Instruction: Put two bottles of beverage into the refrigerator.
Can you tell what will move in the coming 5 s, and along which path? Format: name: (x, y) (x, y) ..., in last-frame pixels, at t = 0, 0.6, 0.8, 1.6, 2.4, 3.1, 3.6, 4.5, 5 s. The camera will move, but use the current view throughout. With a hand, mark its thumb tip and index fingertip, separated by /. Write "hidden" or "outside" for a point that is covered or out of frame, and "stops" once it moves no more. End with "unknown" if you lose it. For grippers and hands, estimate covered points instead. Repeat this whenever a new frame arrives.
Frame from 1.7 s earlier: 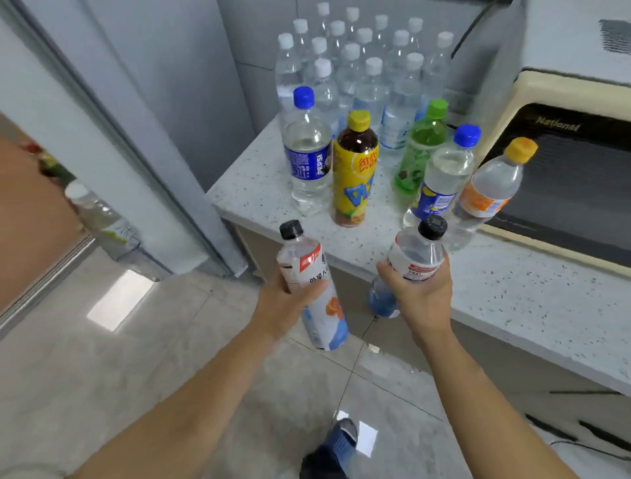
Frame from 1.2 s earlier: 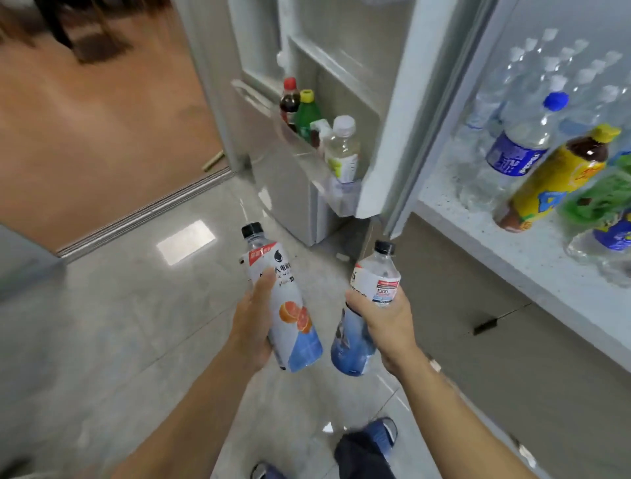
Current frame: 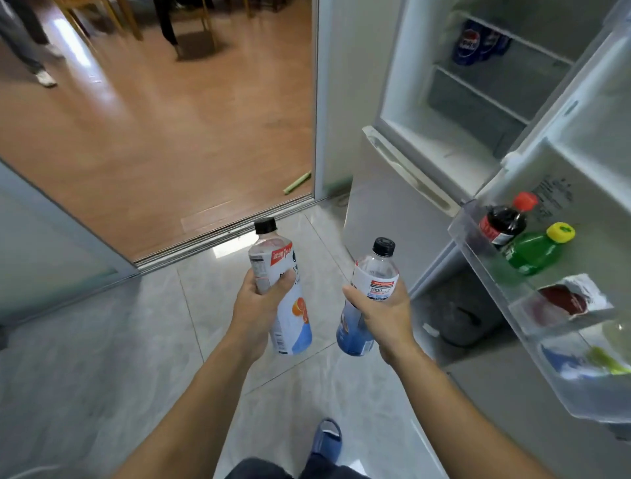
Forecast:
black-capped bottle with white grapefruit label: (280, 291) (336, 166) (354, 135) (426, 82) (429, 85) (421, 98) (415, 111) (475, 49) (486, 46)
black-capped bottle with blue and white label: (367, 299) (394, 194) (400, 166) (461, 104) (453, 102) (448, 111) (434, 124) (491, 55) (504, 63)
left hand: (291, 274)/(283, 265) (353, 157)/(343, 148) (371, 134)/(361, 115) (442, 82)/(436, 69) (451, 71)/(452, 69) (413, 96)/(410, 98) (411, 109)/(402, 125) (460, 64)/(466, 52) (467, 64)/(479, 52)
right hand: (346, 288)/(369, 270) (379, 179)/(405, 179) (387, 156)/(411, 156) (448, 92)/(470, 101) (458, 84)/(469, 91) (453, 113)/(452, 119) (432, 122)/(421, 138) (466, 74)/(483, 64) (483, 78)/(512, 72)

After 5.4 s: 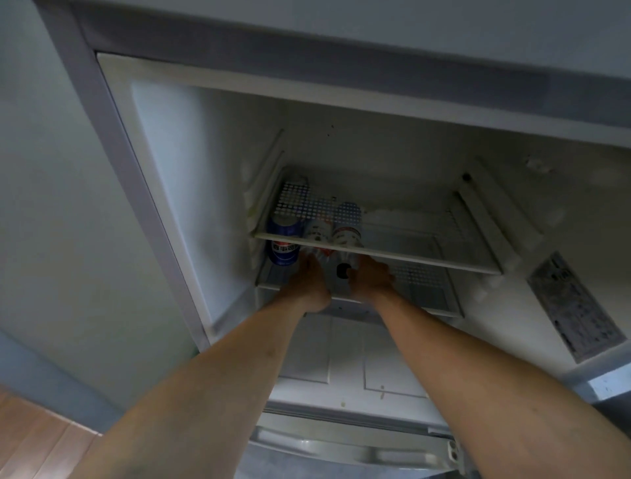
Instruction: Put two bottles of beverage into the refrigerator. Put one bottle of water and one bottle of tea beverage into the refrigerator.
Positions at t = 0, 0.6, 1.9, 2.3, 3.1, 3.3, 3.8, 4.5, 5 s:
left hand: (318, 290)/(306, 248) (322, 298)/(314, 254) outside outside outside outside outside outside outside
right hand: (349, 271)/(357, 259) (344, 292)/(353, 259) outside unknown

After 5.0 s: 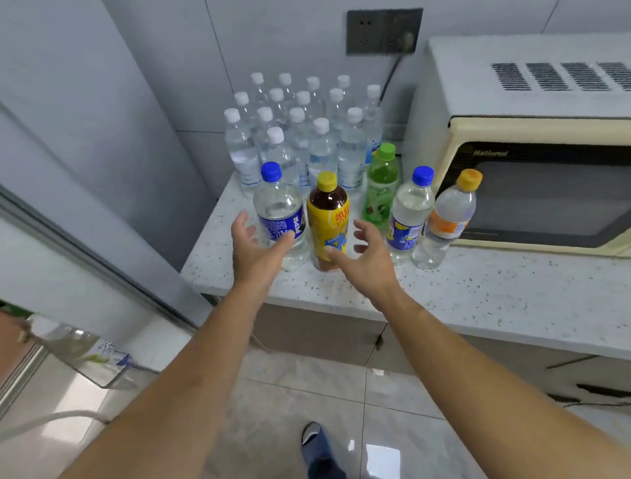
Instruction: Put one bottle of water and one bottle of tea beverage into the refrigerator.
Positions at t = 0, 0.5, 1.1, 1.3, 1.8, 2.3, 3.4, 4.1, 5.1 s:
clear Pepsi bottle with blue cap: (282, 219) (283, 218) (283, 302) (278, 355) outside outside outside outside outside
yellow-labelled tea bottle: (328, 223) (333, 223) (359, 272) (351, 315) (247, 403) outside outside (16, 221) (34, 203)
left hand: (291, 230)/(246, 210) (299, 205)/(262, 177) (282, 294)/(250, 270) (275, 355)/(244, 326) outside outside outside outside outside
right hand: (325, 247)/(352, 221) (305, 226)/(332, 194) (338, 280)/(362, 248) (329, 334)/(351, 292) (201, 459)/(219, 398) outside outside outside outside

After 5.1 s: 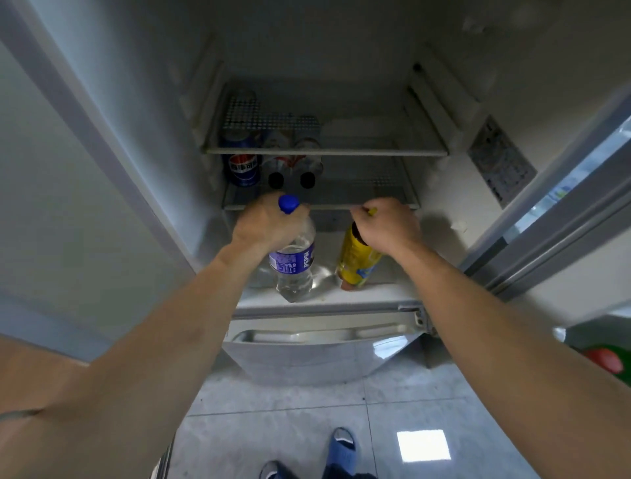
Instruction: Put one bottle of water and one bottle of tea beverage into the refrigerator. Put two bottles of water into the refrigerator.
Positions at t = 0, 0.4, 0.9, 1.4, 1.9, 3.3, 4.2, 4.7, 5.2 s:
clear Pepsi bottle with blue cap: (292, 252) (269, 259) (271, 294) (290, 303) (334, 232) (338, 165) (338, 165) hidden hidden
yellow-labelled tea bottle: (360, 253) (381, 272) (363, 296) (367, 302) (395, 225) (376, 161) (366, 164) (366, 164) hidden
left hand: (306, 202)/(292, 219) (234, 235)/(244, 246) (244, 316)/(245, 319) (283, 313)/(284, 329) (337, 239)/(328, 259) (343, 217)/(331, 181) (336, 377)/(334, 382) outside outside
right hand: (353, 204)/(361, 224) (405, 258)/(407, 255) (356, 302)/(355, 328) (363, 313)/(370, 331) (388, 238)/(391, 255) (375, 198)/(388, 175) (429, 393)/(430, 417) outside outside

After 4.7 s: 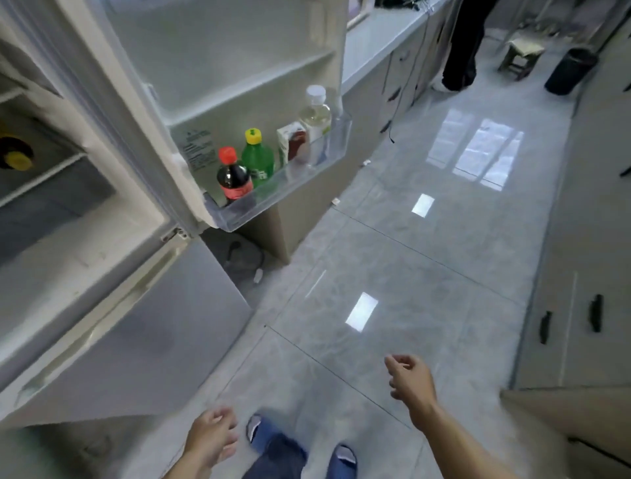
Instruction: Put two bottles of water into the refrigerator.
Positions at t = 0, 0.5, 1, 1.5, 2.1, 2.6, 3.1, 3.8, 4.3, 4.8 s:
white-capped water bottle with blue lemon label: hidden hidden hidden hidden (252, 59) (252, 59) (252, 59) (252, 59) (265, 59) (289, 80)
white-capped water bottle with pale blue lemon label: hidden hidden hidden hidden (265, 40) (265, 40) (265, 40) (265, 40) (282, 39) (310, 52)
left hand: (234, 412)/(235, 417) (265, 395)/(263, 395) (329, 299)/(326, 299) (377, 249)/(373, 252) (387, 192)/(388, 194) (395, 155)/(396, 156) (375, 104)/(370, 103) (263, 8)/outside (275, 9)/outside (309, 30)/(290, 31)
right hand: (387, 360)/(390, 365) (448, 443)/(449, 448) (468, 426)/(468, 432) (521, 268)/(518, 274) (491, 179)/(491, 186) (465, 148)/(470, 150) (383, 85)/(382, 90) outside outside (312, 24)/(303, 13)

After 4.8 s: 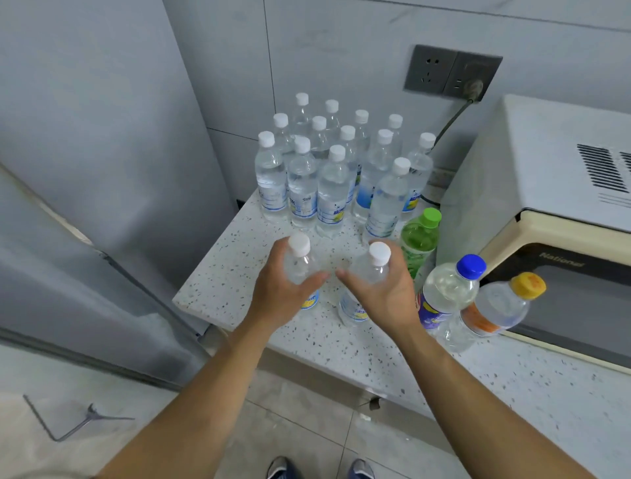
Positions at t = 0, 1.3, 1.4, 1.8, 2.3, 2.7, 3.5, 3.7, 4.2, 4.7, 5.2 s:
white-capped water bottle with blue lemon label: (303, 277) outside outside outside outside outside outside outside outside outside (4, 16)
white-capped water bottle with pale blue lemon label: (364, 286) (296, 450) (266, 469) outside outside outside outside outside outside (4, 33) (24, 18)
left hand: (325, 271)/(301, 245) outside outside outside outside outside outside outside outside outside outside
right hand: (336, 272)/(366, 247) outside/(278, 455) outside/(244, 474) outside outside outside outside outside outside outside outside/(5, 16)

